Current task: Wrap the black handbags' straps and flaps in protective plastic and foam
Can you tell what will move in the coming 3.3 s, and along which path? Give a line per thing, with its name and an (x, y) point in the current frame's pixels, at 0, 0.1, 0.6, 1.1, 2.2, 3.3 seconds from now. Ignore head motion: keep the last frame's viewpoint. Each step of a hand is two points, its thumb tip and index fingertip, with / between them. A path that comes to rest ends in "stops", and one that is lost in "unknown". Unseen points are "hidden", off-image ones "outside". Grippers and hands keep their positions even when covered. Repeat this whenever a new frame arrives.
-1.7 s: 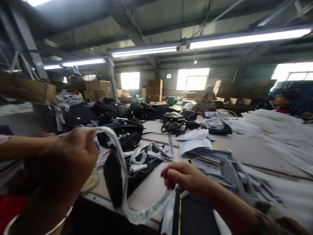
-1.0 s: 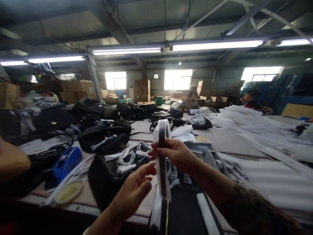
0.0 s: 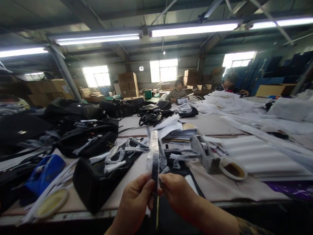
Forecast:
plastic-wrapped black handbag strap: (155, 155) (156, 157) (157, 158) (153, 159) (153, 162) (155, 168)
left hand: (156, 181)/(159, 180) (159, 182)/(159, 176) (160, 185)/(161, 192) (160, 194)/(165, 195) (159, 190)/(165, 186) (162, 187)/(162, 192)
right hand: (159, 183)/(160, 192) (161, 187)/(160, 191) (165, 181)/(160, 181) (156, 186)/(157, 192) (158, 192)/(161, 201) (159, 194)/(163, 198)

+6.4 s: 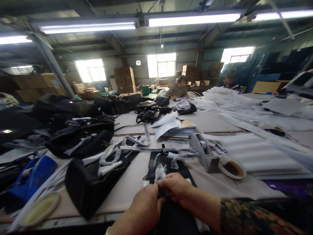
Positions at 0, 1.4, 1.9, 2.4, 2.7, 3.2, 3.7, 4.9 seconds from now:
plastic-wrapped black handbag strap: (160, 176) (160, 184) (160, 178) (163, 180) (165, 181) (163, 186) (162, 187) (165, 183)
narrow white foam strip: hidden (144, 208) (156, 212) (158, 213) (160, 213) (154, 215) (154, 207) (159, 209)
left hand: (160, 198)/(163, 196) (147, 177)/(143, 185) (157, 200)/(152, 209) (162, 200)/(165, 204) (164, 201)/(168, 205) (155, 216)/(156, 218) (157, 202)/(157, 204) (162, 195)/(168, 216)
right hand: (158, 185)/(164, 184) (163, 181)/(168, 185) (155, 188)/(161, 193) (158, 198)/(162, 205) (160, 200)/(165, 208) (162, 202)/(163, 209) (160, 205)/(158, 213) unknown

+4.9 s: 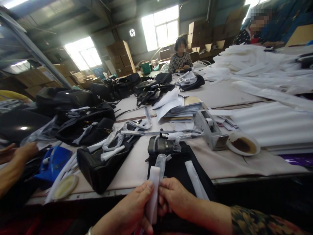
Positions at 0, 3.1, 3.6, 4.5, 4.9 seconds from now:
plastic-wrapped black handbag strap: (161, 168) hidden (155, 174) (148, 175) (142, 177)
narrow white foam strip: (154, 194) hidden (148, 186) (150, 186) (146, 187)
brown strip: hidden (182, 175) (169, 189) (159, 202) hidden

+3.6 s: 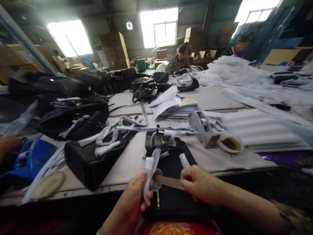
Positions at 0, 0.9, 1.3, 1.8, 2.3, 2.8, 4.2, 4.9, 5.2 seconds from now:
plastic-wrapped black handbag strap: (156, 168) (148, 169) (143, 171) (144, 174) (144, 172) (146, 171) (141, 181) stops
narrow white foam strip: (148, 180) (151, 180) (147, 180) (148, 183) (148, 183) (150, 183) (147, 190) (148, 189) (150, 188)
brown strip: (169, 182) (160, 194) hidden hidden hidden hidden hidden hidden hidden
left hand: (148, 171)/(151, 181) (151, 178)/(145, 169) (147, 185)/(141, 168) (148, 184)/(146, 182) (146, 180)/(148, 182) (147, 180)/(149, 184) (151, 187)/(155, 193) (151, 191)/(153, 197) (152, 189)/(155, 192)
right hand: (183, 185)/(186, 191) (149, 187)/(148, 187) (144, 184)/(143, 184) (145, 182)/(140, 186) (149, 187)/(153, 193) (149, 183)/(156, 189) (153, 185)/(154, 188) (158, 197)/(141, 187) (156, 193)/(147, 183)

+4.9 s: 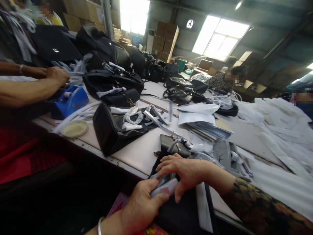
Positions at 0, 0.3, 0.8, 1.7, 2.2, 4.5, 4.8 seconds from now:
plastic-wrapped black handbag strap: (160, 179) (160, 177) (158, 178) (155, 179) (157, 179) (168, 172) (163, 175)
narrow white foam strip: (165, 189) (165, 189) (162, 189) (157, 191) (156, 188) (167, 183) (166, 186)
left hand: (168, 193)/(165, 199) (168, 191)/(168, 195) (169, 188)/(170, 190) (167, 190)/(168, 193) (168, 188)/(164, 197) (169, 183)/(163, 181) (167, 187)/(167, 187)
right hand: (175, 204)/(158, 182) (171, 198)/(163, 181) (166, 197)/(165, 188) (162, 189)/(169, 192) (163, 189)/(166, 191) (250, 189)/(252, 193) (186, 193)/(188, 206)

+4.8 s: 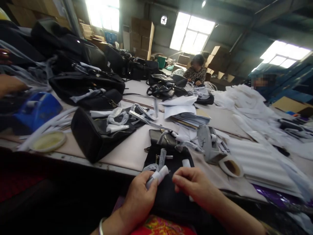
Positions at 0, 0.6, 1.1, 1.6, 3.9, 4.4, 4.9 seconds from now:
white foam sheet: (259, 168) (259, 168) (259, 168) (259, 168) (262, 155) (295, 152) (211, 175)
left hand: (158, 178)/(159, 178) (154, 183)/(156, 175) (154, 181)/(158, 177) (154, 175)/(152, 172) unknown
right hand: (175, 178)/(178, 189) (156, 176)/(160, 184) (158, 181)/(161, 188) (153, 176)/(157, 178) (270, 159)/(270, 162) outside/(312, 141) (246, 184)/(237, 174)

